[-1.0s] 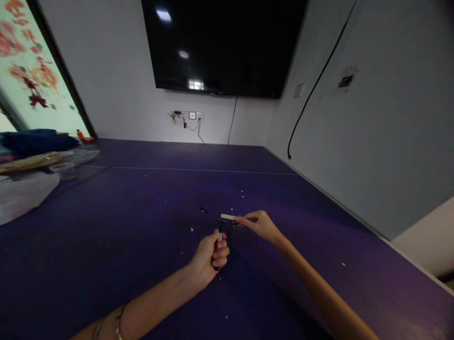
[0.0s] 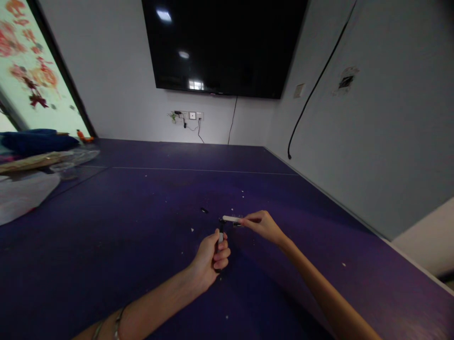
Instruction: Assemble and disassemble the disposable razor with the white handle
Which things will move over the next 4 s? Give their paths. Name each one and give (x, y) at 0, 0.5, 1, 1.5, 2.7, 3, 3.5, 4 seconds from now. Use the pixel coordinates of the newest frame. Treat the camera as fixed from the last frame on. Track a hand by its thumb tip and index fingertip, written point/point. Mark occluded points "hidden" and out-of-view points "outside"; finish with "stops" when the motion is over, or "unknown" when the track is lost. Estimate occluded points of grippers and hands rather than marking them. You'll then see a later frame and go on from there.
razor with white and black handle: (221, 243) (220, 243) (215, 225) (210, 207) (216, 212) stops
beige toothbrush: (241, 220) (242, 219) (255, 213) (235, 244) (230, 245) stops
black razor cartridge with green strip: hidden hidden hidden hidden (237, 219) (237, 220) (237, 219) (234, 211)
left hand: (219, 230)/(225, 236) (220, 230)/(226, 236) (216, 211)/(221, 220) (220, 210)/(215, 212) (221, 215)/(219, 219) stops
right hand: (240, 220)/(240, 227) (241, 219)/(241, 226) (248, 207)/(247, 216) (231, 230)/(236, 237) (239, 222)/(236, 220) (240, 222)/(238, 221) (241, 218)/(238, 219) (239, 213)/(233, 210)

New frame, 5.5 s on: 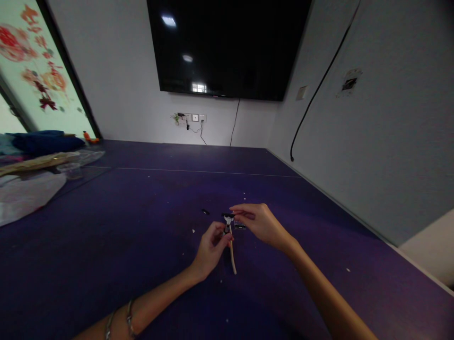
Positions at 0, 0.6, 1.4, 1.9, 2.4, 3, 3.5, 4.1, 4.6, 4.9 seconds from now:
razor with white and black handle: (228, 229) (228, 229) (219, 227) (217, 225) (223, 224) (218, 236) (219, 240) stops
black razor cartridge: (205, 212) (205, 212) (205, 212) (205, 212) (205, 212) (205, 212) (205, 212) (205, 212) (204, 211) (213, 205)
black razor cartridge with green strip: (228, 215) (228, 216) (225, 205) (220, 202) (224, 203) (221, 220) stops
left hand: (232, 233)/(228, 233) (232, 234)/(229, 234) (224, 220)/(226, 220) (219, 213)/(224, 214) (198, 202)/(201, 198) (189, 197)/(192, 191) (196, 205)/(198, 200) (207, 214)/(206, 210) (206, 213)/(206, 207) (214, 210)/(216, 201)
right hand: (237, 217)/(228, 210) (238, 217)/(233, 218) (236, 212)/(231, 204) (217, 234)/(219, 241) (222, 227)/(229, 239) (220, 239)/(223, 241) (222, 232)/(227, 240) (249, 215)/(251, 223) (247, 216)/(249, 224) (242, 215)/(239, 215)

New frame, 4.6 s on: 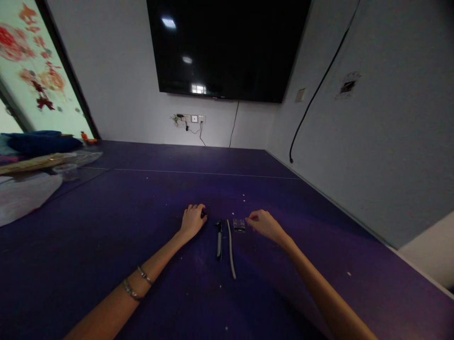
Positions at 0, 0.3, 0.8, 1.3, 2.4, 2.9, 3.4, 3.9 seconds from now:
black razor cartridge: (204, 213) (213, 207) (223, 220) (227, 218) (235, 217) (239, 222) (239, 224) hidden
left hand: (205, 216)/(205, 209) (214, 212)/(216, 203) (225, 225)/(229, 212) (225, 223)/(229, 214) (224, 223)/(228, 214) (223, 222)/(227, 215) (223, 223)/(227, 216) (222, 239)/(213, 242)
right hand: (247, 219)/(249, 227) (242, 218)/(239, 218) (230, 225)/(229, 217) (233, 221)/(233, 218) (240, 220)/(237, 218) (244, 224)/(240, 223) (244, 225)/(239, 224) (247, 220)/(243, 220)

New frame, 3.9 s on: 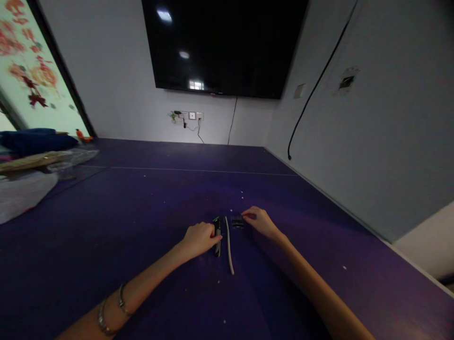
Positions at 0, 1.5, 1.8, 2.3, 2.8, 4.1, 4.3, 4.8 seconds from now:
razor with white and black handle: (218, 238) (227, 220) (269, 219) (285, 229) stops
beige toothbrush: (229, 246) (229, 246) (229, 246) (229, 243) (227, 240) (307, 234) (305, 235) (301, 233)
black razor cartridge with green strip: (217, 219) (225, 200) (262, 200) (276, 215) stops
left hand: (220, 236)/(211, 239) (229, 229)/(222, 232) (225, 234)/(218, 237) (230, 237)/(224, 241) (228, 236)/(224, 243) (238, 231)/(239, 220) stops
right hand: (245, 217)/(241, 217) (226, 220)/(229, 217) (267, 214)/(265, 215) (286, 227)/(285, 231) (281, 223)/(278, 224) (301, 222)/(298, 222) (297, 224)/(295, 226) (294, 223)/(292, 223)

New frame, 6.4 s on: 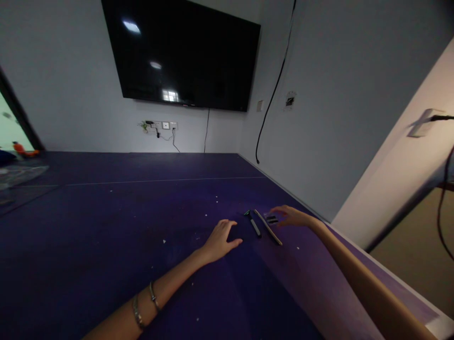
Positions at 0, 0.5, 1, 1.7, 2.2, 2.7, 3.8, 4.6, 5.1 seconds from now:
beige toothbrush: (268, 228) (268, 228) (268, 227) (264, 224) (260, 226) (254, 230) stops
left hand: (241, 242)/(238, 226) (222, 236)/(221, 227) (215, 236)/(216, 230) (213, 237)/(214, 232) (185, 227)/(187, 222) (168, 231)/(166, 223) stops
right hand: (278, 226)/(269, 214) (282, 224)/(271, 215) (269, 225)/(270, 226) (267, 227)/(266, 228) (241, 217)/(238, 211) (221, 227)/(223, 218) (223, 228)/(223, 219) (223, 228)/(224, 220) (227, 222)/(227, 214)

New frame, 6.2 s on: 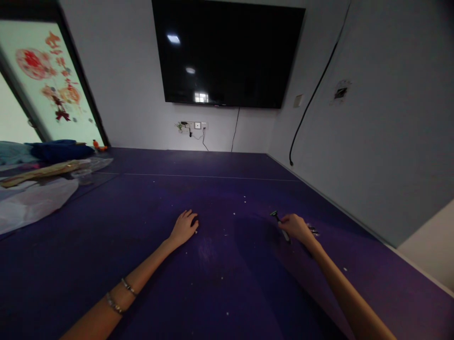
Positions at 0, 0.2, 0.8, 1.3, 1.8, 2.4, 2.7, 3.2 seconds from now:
razor with white and black handle: (282, 229) (267, 223) (243, 224) (235, 220) (231, 221) (221, 230) stops
black razor cartridge with green strip: (274, 213) (258, 207) (235, 212) (227, 207) (227, 209) (219, 215) stops
left hand: (197, 221)/(197, 216) (214, 218)/(217, 218) (244, 220)/(243, 228) (236, 215)/(235, 221) (236, 221)/(226, 230) (222, 227)/(220, 228) (226, 226)/(220, 230) (224, 231)/(219, 236)
right hand: (281, 225)/(280, 226) (265, 219)/(264, 217) (244, 226)/(241, 225) (239, 232)/(243, 238) (232, 232)/(235, 237) (279, 230)/(283, 238) (300, 236)/(308, 243) (294, 236)/(300, 245)

